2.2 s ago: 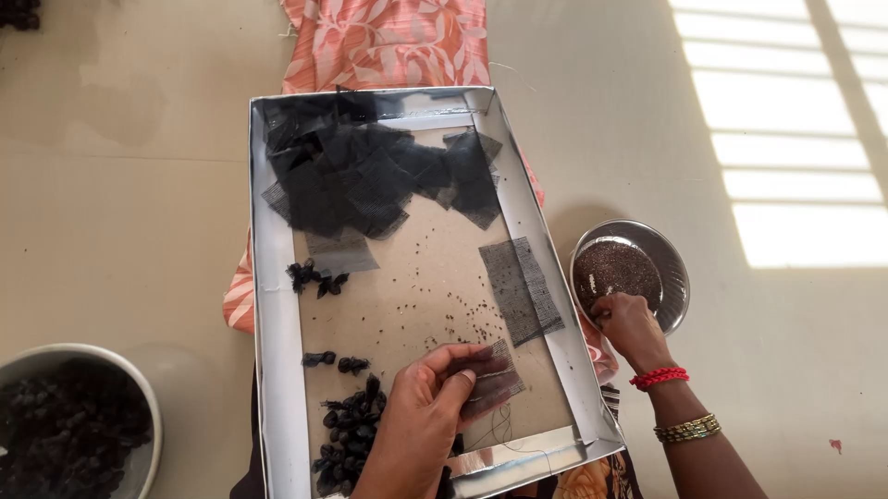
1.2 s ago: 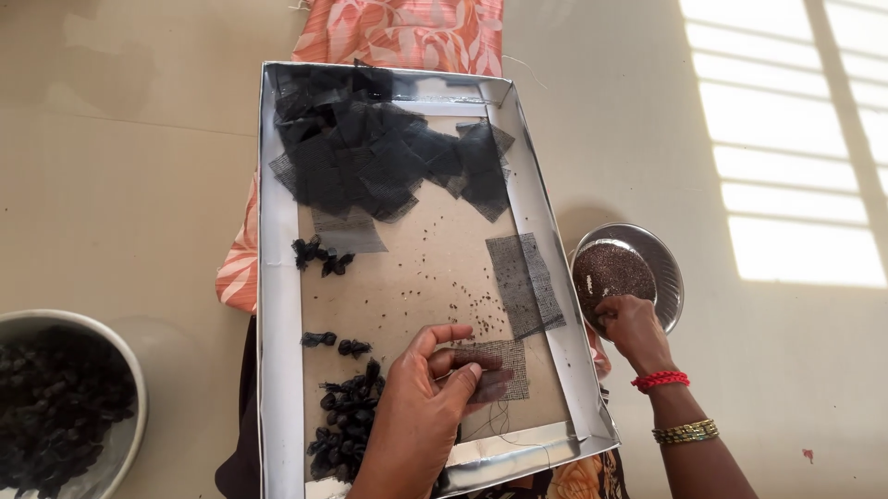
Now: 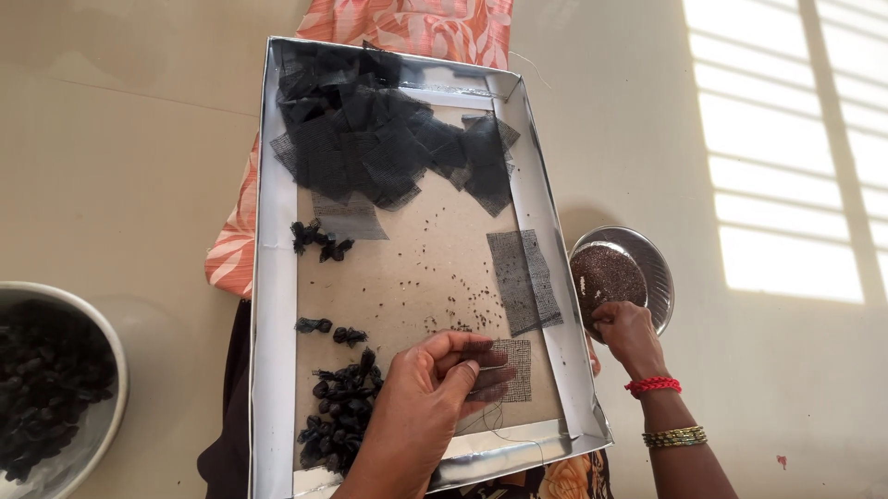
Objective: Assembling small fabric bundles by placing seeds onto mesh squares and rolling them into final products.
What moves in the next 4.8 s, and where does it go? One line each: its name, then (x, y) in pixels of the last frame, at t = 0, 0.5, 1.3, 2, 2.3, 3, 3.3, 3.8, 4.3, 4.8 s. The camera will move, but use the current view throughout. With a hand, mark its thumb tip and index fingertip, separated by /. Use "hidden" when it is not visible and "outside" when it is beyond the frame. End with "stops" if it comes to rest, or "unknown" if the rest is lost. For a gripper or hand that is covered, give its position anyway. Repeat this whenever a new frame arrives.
black mesh square: (498, 370) (506, 375) (506, 378) (510, 370) (512, 367) (504, 365) (514, 350) (511, 352) (513, 349) (514, 363)
left hand: (477, 357)/(495, 351) (483, 365)/(506, 353) (486, 366)/(513, 360) (489, 360)/(512, 352) (485, 358)/(509, 353) (483, 357)/(505, 356) (485, 360)/(507, 359) (485, 365)/(508, 357) (501, 365)/(506, 346) (500, 370)/(507, 359)
right hand: (602, 323)/(597, 312) (643, 297)/(634, 287) (536, 370)/(519, 353) (629, 327)/(623, 297) (525, 399)/(511, 363) (534, 368)/(522, 355) (538, 359)/(534, 344) (535, 358)/(532, 346) (544, 357)/(543, 343) (534, 371)/(523, 353)

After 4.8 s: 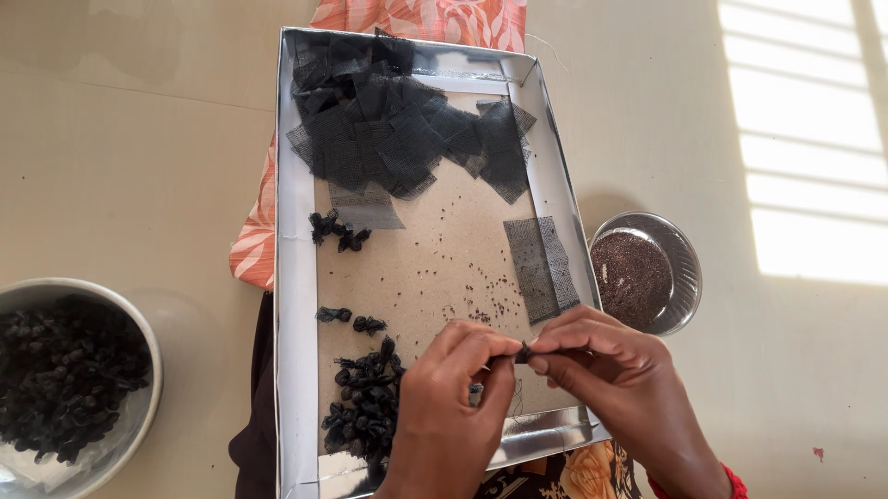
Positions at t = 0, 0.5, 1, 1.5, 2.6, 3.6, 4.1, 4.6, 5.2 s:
black mesh square: (523, 355) (528, 367) (543, 371) (529, 371) (534, 382) (538, 384) (531, 379) (547, 374) (561, 407)
left hand: (509, 362)/(515, 350) (522, 369)/(523, 338) (529, 377)/(533, 363) (518, 374)/(520, 374) (522, 383)/(525, 377) (529, 396)/(536, 383) (519, 390)/(526, 383) (519, 367)/(526, 341) (545, 456)/(543, 437)
right hand: (545, 363)/(533, 345) (535, 374)/(526, 341) (550, 376)/(543, 363) (535, 390)/(524, 373) (543, 396)/(532, 374) (554, 395)/(541, 384) (548, 387)/(536, 373) (570, 387)/(557, 375) (577, 400)/(564, 395)

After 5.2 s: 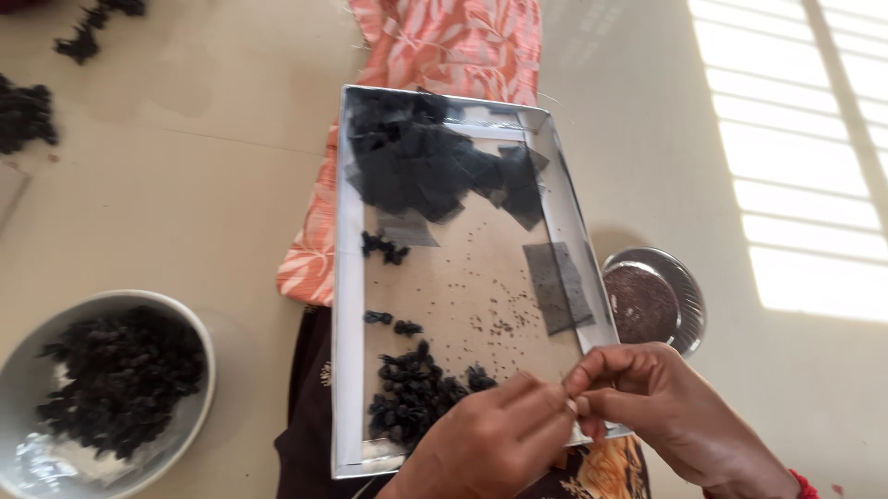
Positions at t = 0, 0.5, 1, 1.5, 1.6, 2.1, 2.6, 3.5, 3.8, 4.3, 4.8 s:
black mesh square: (570, 399) (548, 384) (555, 394) (555, 399) (558, 400) (434, 283) (386, 262) stops
black mesh square: hidden hidden hidden hidden hidden hidden hidden (523, 331) (526, 358) stops
left hand: (557, 440)/(556, 422) (534, 381)/(541, 381) (539, 427)/(553, 397) (526, 414)/(541, 403) (545, 442)/(543, 423) (522, 399)/(521, 392) (530, 402)/(526, 396) (507, 337)/(514, 331) (509, 351)/(521, 344) (508, 352)/(528, 341) (509, 352)/(528, 339)
right hand: (584, 398)/(573, 395) (559, 396)/(553, 385) (568, 395)/(558, 390) (567, 403)/(559, 391) (570, 405)/(563, 400) (440, 287)/(438, 279) (432, 214)/(439, 157) (553, 333)/(535, 334) (652, 284)/(649, 274) (624, 331)/(617, 320) (633, 319)/(628, 314)

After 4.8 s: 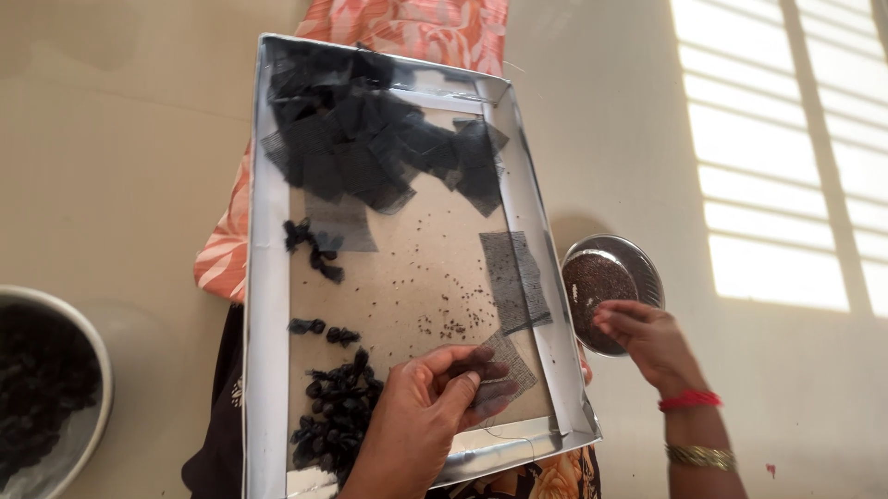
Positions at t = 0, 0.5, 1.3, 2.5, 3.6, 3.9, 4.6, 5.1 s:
black mesh square: (497, 374) (510, 376) (503, 383) (518, 386) (509, 396) (502, 388) (499, 383) (517, 388)
left hand: (476, 371)/(497, 354) (492, 378)/(519, 376) (492, 378)/(520, 381) (491, 387)/(513, 381) (479, 392)/(498, 391) (479, 389)/(501, 392) (481, 383)/(498, 377) (497, 393)/(504, 378)
right hand: (608, 317)/(602, 310) (527, 385)/(508, 363) (547, 386)/(530, 366) (614, 314)/(603, 302) (530, 377)/(514, 371) (534, 380)/(517, 375) (529, 387)/(514, 371) (531, 388)/(516, 371)

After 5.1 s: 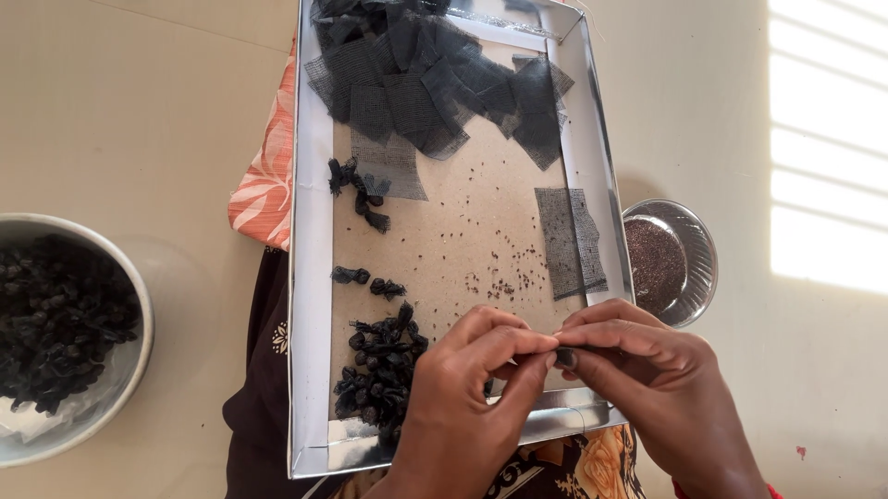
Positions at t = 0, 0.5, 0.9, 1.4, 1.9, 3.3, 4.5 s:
black mesh square: (563, 358) (576, 344) (571, 357) (562, 354) (568, 362) (578, 381) (577, 387)
left hand: (544, 361)/(553, 346) (559, 346)/(540, 318) (558, 359)/(563, 349) (556, 358)/(561, 357) (547, 361)/(556, 352) (564, 417)/(568, 398) (535, 374)/(559, 363)
right hand: (575, 359)/(560, 340) (567, 367)/(552, 333) (585, 353)/(570, 342) (576, 365)/(571, 352) (578, 381)/(563, 349) (604, 378)/(597, 365) (607, 384)/(605, 368)

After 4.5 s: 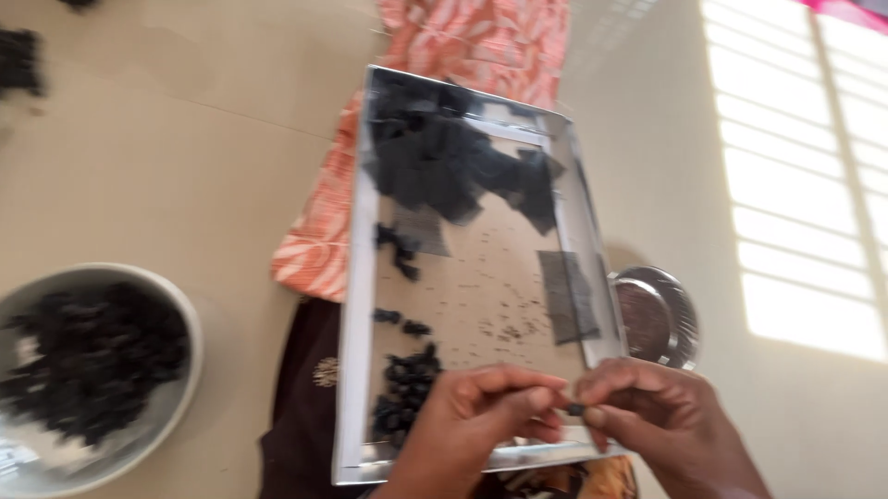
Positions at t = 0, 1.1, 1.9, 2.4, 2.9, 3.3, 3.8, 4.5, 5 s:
black mesh square: (573, 409) (580, 410) (390, 279) stops
black mesh square: (420, 233) (420, 233) (420, 233) (450, 234) hidden hidden hidden (528, 328) (540, 329)
small stack of black mesh squares: (534, 191) (534, 191) (534, 191) (534, 191) (534, 191) (542, 188) (548, 190) (521, 224) (521, 224)
left hand: (538, 393)/(557, 387) (569, 451)/(574, 430) (511, 382)/(517, 368) (503, 372)/(511, 365) (500, 379)/(508, 368) (502, 376)/(509, 364) (502, 374)/(509, 363) (495, 333)/(507, 326) (511, 321)/(519, 319)
right hand: (599, 413)/(597, 398) (585, 407)/(584, 406) (446, 269)/(438, 233) (482, 249)/(472, 233) (533, 215)/(527, 186) (548, 218)/(542, 208) (549, 227)/(541, 217) (533, 385)/(524, 355) (561, 360)/(556, 333)

